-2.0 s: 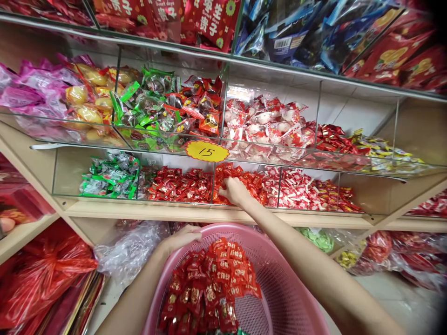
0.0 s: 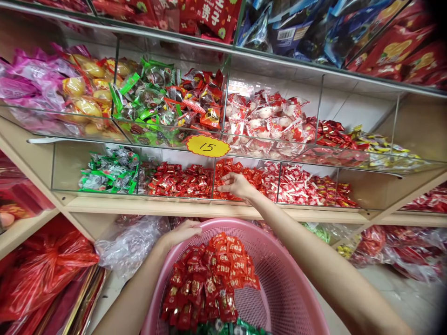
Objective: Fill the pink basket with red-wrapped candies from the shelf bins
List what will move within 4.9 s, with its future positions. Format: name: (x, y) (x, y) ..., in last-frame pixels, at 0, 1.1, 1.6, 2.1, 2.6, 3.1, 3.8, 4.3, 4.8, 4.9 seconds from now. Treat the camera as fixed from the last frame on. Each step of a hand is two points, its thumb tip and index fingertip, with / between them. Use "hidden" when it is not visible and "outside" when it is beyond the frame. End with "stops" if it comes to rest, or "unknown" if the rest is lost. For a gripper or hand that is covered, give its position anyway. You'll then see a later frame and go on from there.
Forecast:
pink plastic basket: (234, 285) (234, 286) (234, 286) (233, 284) (232, 272) (230, 268) stops
handful of red-wrapped candies: (222, 183) (232, 236) hidden hidden hidden hidden hidden hidden hidden hidden
right hand: (218, 189)/(222, 181) (238, 242)/(229, 234) unknown

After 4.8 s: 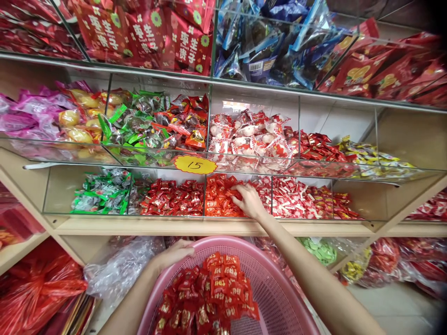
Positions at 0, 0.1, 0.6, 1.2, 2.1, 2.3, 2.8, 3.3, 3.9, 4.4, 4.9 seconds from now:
pink plastic basket: (226, 295) (226, 295) (227, 297) (226, 298) (226, 300) (227, 300) (227, 300) (228, 305) (228, 312) stops
handful of red-wrapped candies: hidden hidden hidden hidden (234, 203) (235, 202) (239, 192) (233, 196) (233, 215) (216, 266) (230, 255)
right hand: (234, 196)/(231, 190) (234, 200)/(231, 193) (234, 191)/(231, 185) (226, 202)/(227, 192) (234, 211)/(237, 207) (235, 213)/(239, 210) (237, 199)/(243, 197) (234, 205)/(235, 195) (235, 226)/(235, 225) (226, 271)/(219, 272) (233, 262)/(227, 253)

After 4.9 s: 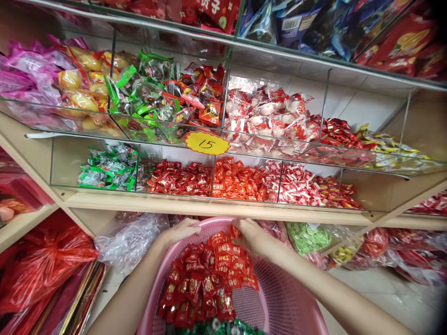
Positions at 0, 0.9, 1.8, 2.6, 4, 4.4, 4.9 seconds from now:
handful of red-wrapped candies: (235, 234) (232, 236) (247, 256) (248, 257) hidden hidden hidden
right hand: (237, 241)/(232, 232) (235, 236)/(232, 238) (259, 255)/(255, 258) (258, 259)/(254, 256) (223, 234)/(218, 234) (248, 234)/(243, 228) (256, 238)/(249, 228)

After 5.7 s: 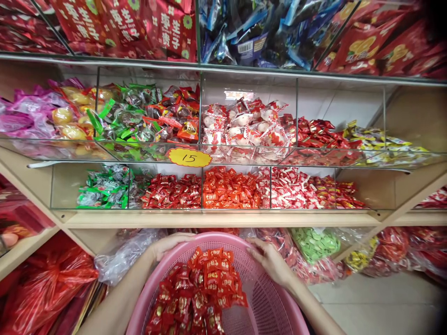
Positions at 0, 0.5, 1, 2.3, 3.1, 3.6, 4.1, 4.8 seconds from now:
pink plastic basket: (217, 291) (219, 300) (220, 301) (220, 297) (219, 285) stops
right hand: (251, 248)/(244, 241) (206, 254)/(200, 255) (206, 253)/(201, 250) (219, 216)/(219, 217) (228, 188)/(217, 180) (224, 190)/(218, 181) (220, 192)/(217, 181) (225, 198)/(224, 195)

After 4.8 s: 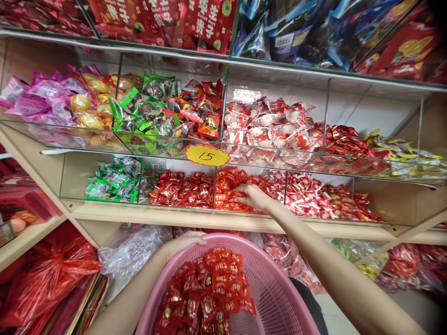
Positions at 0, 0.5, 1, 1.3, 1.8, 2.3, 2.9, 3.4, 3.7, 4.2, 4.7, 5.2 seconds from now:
pink plastic basket: (226, 292) (227, 302) (228, 307) (227, 305) (228, 307) (227, 308) (227, 311) stops
handful of red-wrapped candies: hidden (236, 193) (245, 190) (253, 218) (249, 270) (243, 267) (257, 285) (249, 281) (249, 281) (252, 282) (251, 284) (248, 282)
right hand: (235, 199)/(234, 196) (234, 202)/(238, 196) (242, 196)/(245, 192) (250, 227)/(244, 212) (259, 276)/(249, 263) (252, 272)/(242, 255) (267, 302)/(254, 269) (261, 288)/(245, 257) (265, 286)/(247, 259) (265, 291)/(255, 274) (260, 293)/(259, 288) (255, 285)/(253, 273)

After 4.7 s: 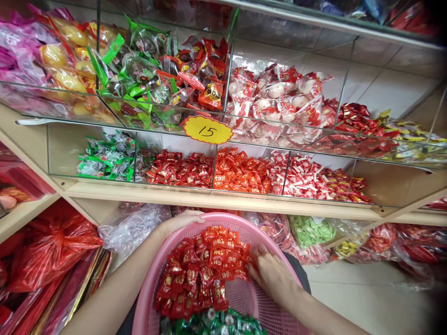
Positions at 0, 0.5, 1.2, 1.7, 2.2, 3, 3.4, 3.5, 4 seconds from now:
pink plastic basket: (224, 280) (224, 279) (225, 275) (224, 271) stops
right hand: (254, 264)/(253, 259) (249, 257)/(248, 247) (254, 179)/(244, 177) (247, 182)/(238, 177) (251, 176)/(250, 180) (252, 185)/(245, 178) (252, 178)/(242, 174) (251, 178)/(241, 174) (246, 184)/(244, 179)

